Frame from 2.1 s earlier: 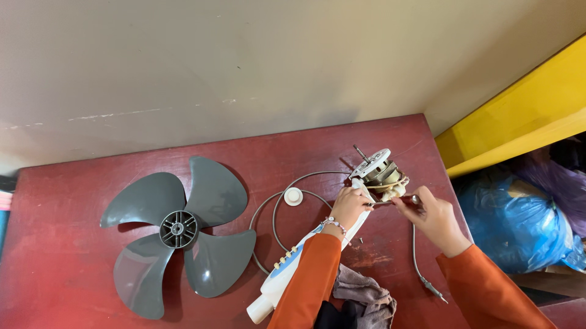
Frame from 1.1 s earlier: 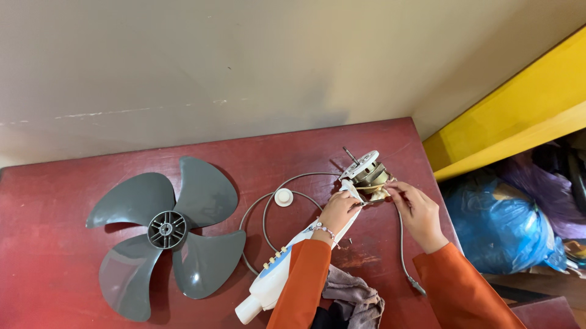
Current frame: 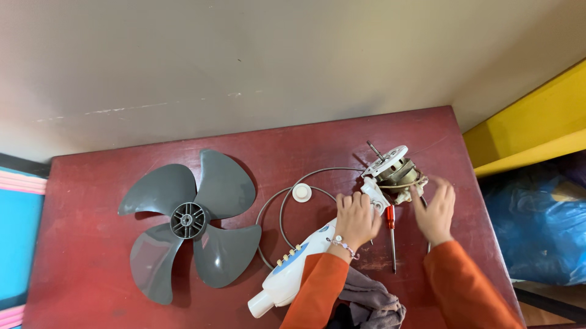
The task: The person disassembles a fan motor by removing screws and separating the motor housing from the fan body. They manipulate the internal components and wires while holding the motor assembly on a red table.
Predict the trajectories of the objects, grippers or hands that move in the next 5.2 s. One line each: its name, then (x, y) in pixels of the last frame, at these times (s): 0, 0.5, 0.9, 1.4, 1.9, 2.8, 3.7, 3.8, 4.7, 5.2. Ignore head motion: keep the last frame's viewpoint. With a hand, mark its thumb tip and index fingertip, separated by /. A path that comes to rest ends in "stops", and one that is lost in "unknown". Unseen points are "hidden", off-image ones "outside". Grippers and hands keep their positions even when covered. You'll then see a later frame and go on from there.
left hand: (378, 208)/(367, 205) (378, 225)/(359, 204) (380, 225)/(362, 205) (380, 231)/(368, 204) (381, 230)/(367, 205) (387, 226)/(369, 199) stops
right hand: (412, 190)/(434, 179) (399, 199)/(421, 170) (400, 201)/(424, 173) (397, 194)/(415, 157) (399, 195)/(414, 159) (394, 195)/(414, 159) (393, 195)/(413, 159) (393, 195)/(413, 159) (395, 195)/(416, 160) (395, 196)/(416, 155)

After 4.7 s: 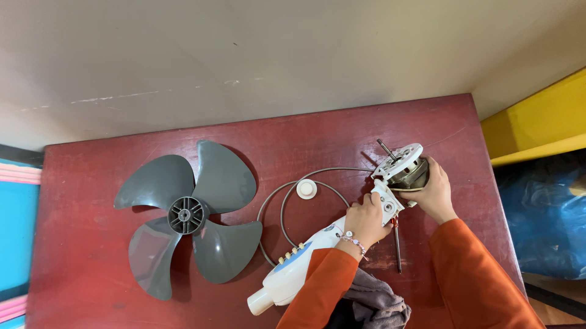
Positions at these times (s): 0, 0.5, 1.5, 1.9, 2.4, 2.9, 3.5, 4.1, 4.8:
right hand: (401, 193)/(426, 156) (401, 194)/(427, 152) (410, 212)/(408, 200) (406, 215)/(403, 204) (400, 213)/(398, 203) (395, 212)/(397, 205) (391, 207)/(402, 207) (388, 204)/(402, 210) (404, 214)/(402, 204)

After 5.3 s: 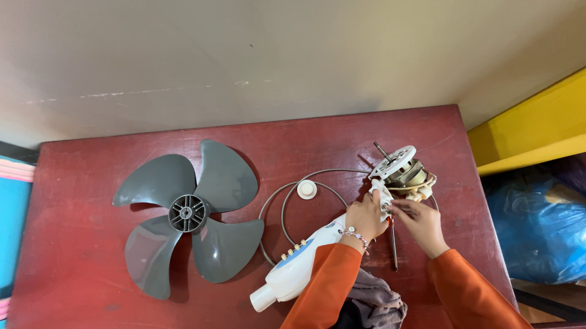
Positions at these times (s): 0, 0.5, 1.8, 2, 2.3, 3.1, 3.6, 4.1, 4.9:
red-handled screwdriver: (392, 234) (392, 234) (427, 242) (429, 235) (436, 231) (435, 224) (433, 218) (426, 207) (428, 208)
right hand: (395, 208)/(394, 201) (387, 231)/(400, 229) (419, 239)/(426, 237) (422, 233)/(428, 229) (424, 228)/(431, 225) (425, 226)/(429, 221) (420, 219)/(427, 217) (413, 209)/(421, 208) (413, 205)/(426, 210)

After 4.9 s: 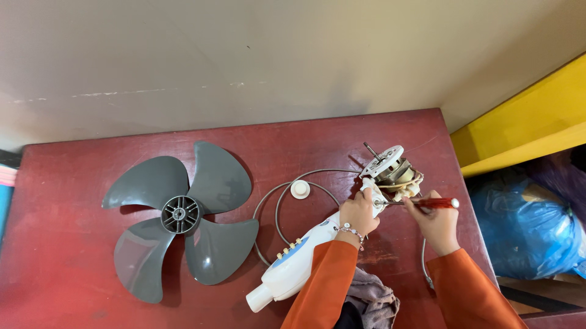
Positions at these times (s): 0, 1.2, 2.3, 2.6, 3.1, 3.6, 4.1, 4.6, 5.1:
right hand: (404, 200)/(416, 206) (440, 185)/(453, 203) (425, 193)/(436, 189) (430, 212)/(434, 208) (434, 211)/(431, 199) (433, 218)/(428, 206) (412, 201)/(422, 194) (439, 220)/(420, 204) (419, 213)/(425, 207)

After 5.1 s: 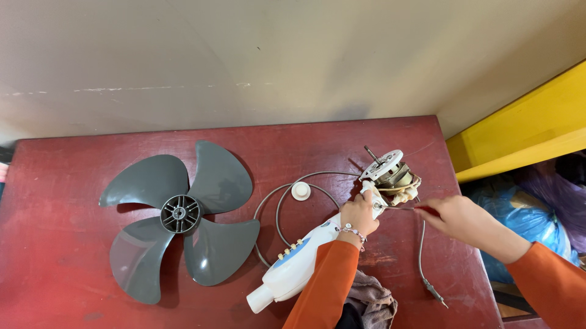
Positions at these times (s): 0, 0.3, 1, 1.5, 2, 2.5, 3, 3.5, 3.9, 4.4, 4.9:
white fan body with motor: (326, 232) (326, 232) (326, 232) (326, 231) (326, 232) (325, 232) (323, 232) (321, 232) (319, 232) (313, 230) (311, 227)
red-handled screwdriver: (417, 208) (415, 208) (412, 214) (408, 211) (416, 208) (417, 208) (420, 206) (417, 206) (421, 200) (456, 204) (420, 211)
left hand: (375, 220)/(365, 199) (374, 220)/(365, 198) (375, 220)/(366, 198) (374, 219)/(365, 198) (375, 219)/(365, 194) (373, 221)/(362, 176) (372, 221)/(364, 175) (379, 208)/(376, 203) (381, 208)/(376, 201) (375, 202)/(373, 203) (371, 200)/(367, 199)
right hand: (418, 213)/(423, 207) (411, 210)/(418, 211) (446, 230)/(413, 213) (415, 228)/(406, 206) (417, 212)/(427, 203) (418, 213)/(430, 200) (427, 210)/(435, 200) (419, 210)/(429, 199) (426, 204)/(435, 194) (473, 201)/(482, 202) (415, 226)/(418, 219)

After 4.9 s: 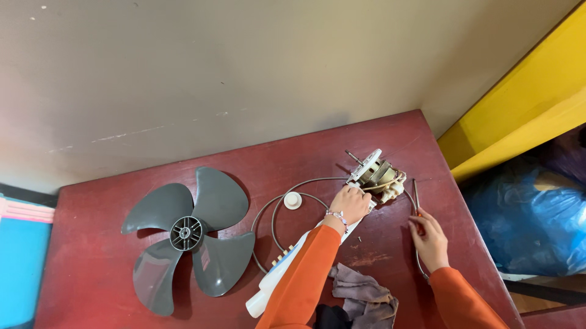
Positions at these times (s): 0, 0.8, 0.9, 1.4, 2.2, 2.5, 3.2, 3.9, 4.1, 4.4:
white fan body with motor: (309, 236) (319, 236) (318, 236) (310, 240) (316, 243) (318, 241) (320, 243) (318, 245) stops
red-handled screwdriver: (418, 208) (377, 218) stops
left hand: (366, 203)/(362, 202) (364, 203)/(361, 203) (366, 203)/(363, 203) (366, 215)/(361, 202) (365, 226)/(348, 209) stops
right hand: (412, 225)/(414, 217) (385, 213)/(385, 204) (381, 211)/(382, 199) (369, 207)/(371, 199) (371, 207)/(370, 201) (375, 208)/(370, 204) (379, 204)/(379, 202) (381, 209)/(373, 203) (376, 207)/(381, 202) (364, 209)/(373, 210)

